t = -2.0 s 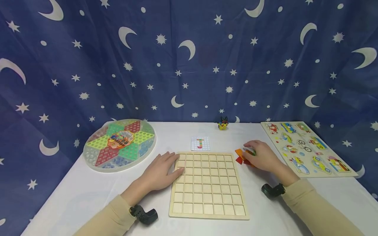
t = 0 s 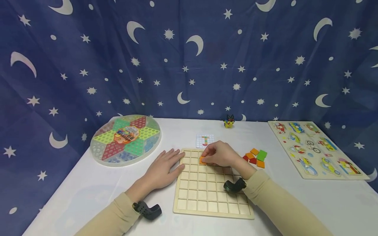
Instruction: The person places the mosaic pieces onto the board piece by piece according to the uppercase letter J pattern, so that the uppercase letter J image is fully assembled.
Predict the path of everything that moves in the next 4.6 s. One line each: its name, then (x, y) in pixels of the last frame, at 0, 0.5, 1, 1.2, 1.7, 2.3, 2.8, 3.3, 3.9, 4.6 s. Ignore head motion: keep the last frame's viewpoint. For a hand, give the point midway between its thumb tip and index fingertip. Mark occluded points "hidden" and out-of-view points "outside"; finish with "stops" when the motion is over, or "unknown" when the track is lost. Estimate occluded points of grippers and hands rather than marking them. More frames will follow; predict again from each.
green square tile: (262, 154) (262, 154) (262, 154) (262, 154) (262, 154) (263, 151) (263, 151) (263, 153) (247, 150) (211, 161)
right hand: (202, 160) (203, 159) (220, 151) (230, 149) (255, 149) (253, 152) (257, 153) (260, 156) (245, 149) (212, 159)

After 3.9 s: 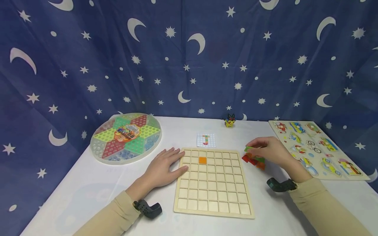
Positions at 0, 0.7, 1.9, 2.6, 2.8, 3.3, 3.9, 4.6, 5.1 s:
green square tile: (248, 149) (212, 160) stops
orange square tile: (255, 151) (255, 151) (255, 151) (255, 151) (255, 150) (256, 149) (241, 148) (222, 158) (218, 161)
right hand: (246, 149) (212, 158) (230, 147) (254, 149) (254, 150) (255, 151) (240, 148) (220, 158) (217, 160)

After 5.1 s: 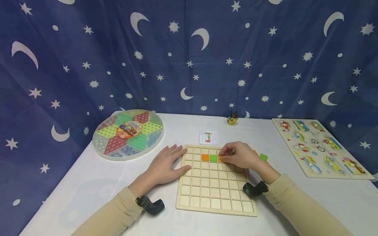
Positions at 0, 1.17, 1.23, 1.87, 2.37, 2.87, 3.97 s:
orange square tile: (254, 153) (254, 153) (254, 153) (252, 154) (254, 152) (238, 157) (214, 165)
right hand: (220, 157) (250, 150) (252, 150) (252, 155) (253, 153) (237, 156) (213, 165)

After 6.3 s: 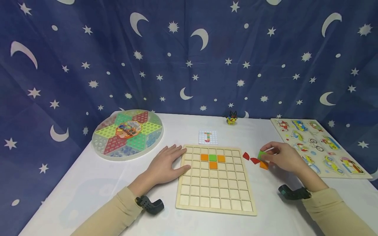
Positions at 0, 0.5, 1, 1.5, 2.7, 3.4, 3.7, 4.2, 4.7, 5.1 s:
green square tile: (262, 155) (236, 160) (216, 172) (212, 173) (213, 153) stops
orange square tile: (264, 165) (264, 165) (264, 165) (264, 165) (264, 165) (264, 165) (266, 164) (233, 160) (217, 160) (212, 159)
wooden grid board: (214, 178) (214, 178) (214, 178) (214, 178) (213, 163) (212, 155) stops
right hand: (259, 155) (233, 160) (214, 171) (212, 172) (255, 153) (263, 167) (265, 166) (234, 159) (217, 159) (214, 159)

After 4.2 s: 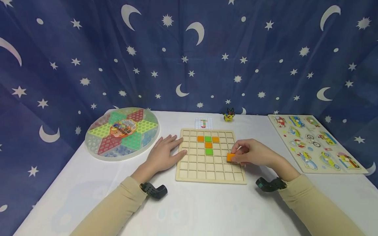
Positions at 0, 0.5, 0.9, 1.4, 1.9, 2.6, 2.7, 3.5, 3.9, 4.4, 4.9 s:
orange square tile: (231, 158) (214, 158) (210, 158) stops
red quarter-circle tile: (244, 154) (244, 154) (244, 154) (244, 154) (244, 154) (244, 153) (244, 153) (235, 150) (217, 160) (210, 166) (210, 166)
right hand: (232, 157) (215, 158) (211, 158) (215, 158) (241, 152) (243, 153) (243, 154) (232, 150) (216, 160) (211, 166) (210, 166)

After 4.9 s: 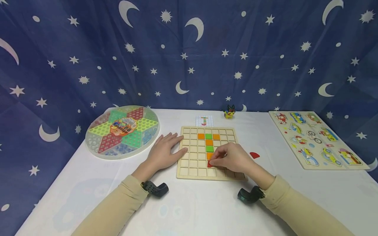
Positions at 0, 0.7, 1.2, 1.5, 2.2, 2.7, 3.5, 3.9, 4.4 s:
red quarter-circle tile: (255, 155) (255, 155) (255, 155) (255, 155) (254, 154) (254, 155) (254, 156) (246, 152) hidden
right hand: (210, 164) (211, 161) (237, 148) (250, 147) (253, 157) (252, 156) (253, 158) (244, 155) unknown

